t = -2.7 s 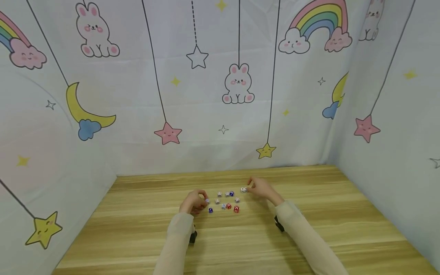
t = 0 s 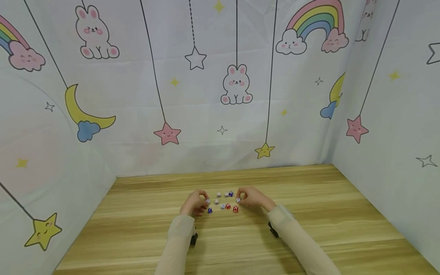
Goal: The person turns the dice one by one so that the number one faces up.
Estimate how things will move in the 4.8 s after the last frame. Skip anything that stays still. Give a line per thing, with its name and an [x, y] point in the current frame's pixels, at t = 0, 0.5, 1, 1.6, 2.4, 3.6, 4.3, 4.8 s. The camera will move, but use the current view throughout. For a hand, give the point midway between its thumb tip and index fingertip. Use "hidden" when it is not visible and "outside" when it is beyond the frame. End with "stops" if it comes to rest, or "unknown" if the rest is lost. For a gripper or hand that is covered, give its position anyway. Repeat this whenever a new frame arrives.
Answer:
white die: [238, 199] [238, 201] [239, 201] [240, 200] [238, 201] [239, 202] [240, 201] [258, 187]
right hand: [234, 200] [234, 200] [235, 201] [237, 201] [235, 200] [235, 201] [236, 201] [253, 187]

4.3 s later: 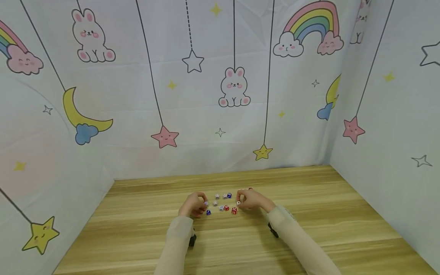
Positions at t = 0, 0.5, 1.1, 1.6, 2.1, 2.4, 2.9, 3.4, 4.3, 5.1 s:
white die: [239, 203] [257, 188] stops
right hand: [235, 203] [252, 189] stops

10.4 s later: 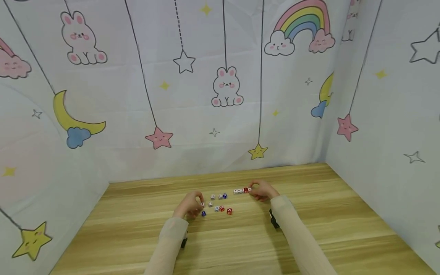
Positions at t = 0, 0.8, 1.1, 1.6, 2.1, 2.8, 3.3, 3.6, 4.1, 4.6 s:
white die: [202, 205] [216, 189] [227, 187] [232, 190] stops
left hand: [200, 205] [214, 189] [224, 187] [227, 191] [228, 192] [224, 186] [213, 189] [210, 190] [208, 197] [209, 202]

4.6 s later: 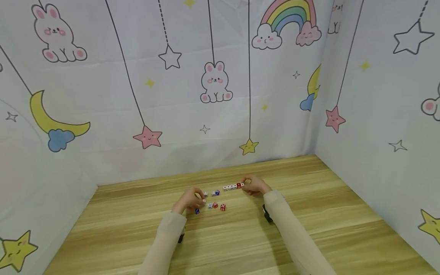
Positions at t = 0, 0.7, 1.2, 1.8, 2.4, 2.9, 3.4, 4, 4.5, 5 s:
white die: [204, 201] [205, 200] [205, 200] [204, 200] [204, 199] [204, 200] [205, 200] [205, 200] [207, 196] [218, 183]
left hand: [202, 200] [203, 198] [203, 199] [203, 199] [201, 199] [202, 200] [203, 199] [201, 200] [205, 195] [215, 184]

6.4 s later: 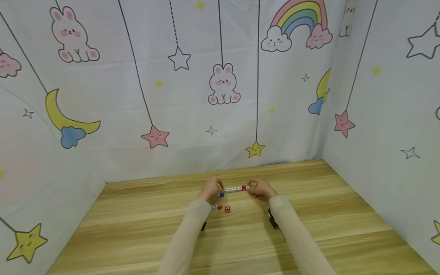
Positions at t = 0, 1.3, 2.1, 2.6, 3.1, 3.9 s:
left hand: [220, 189] [216, 197] stops

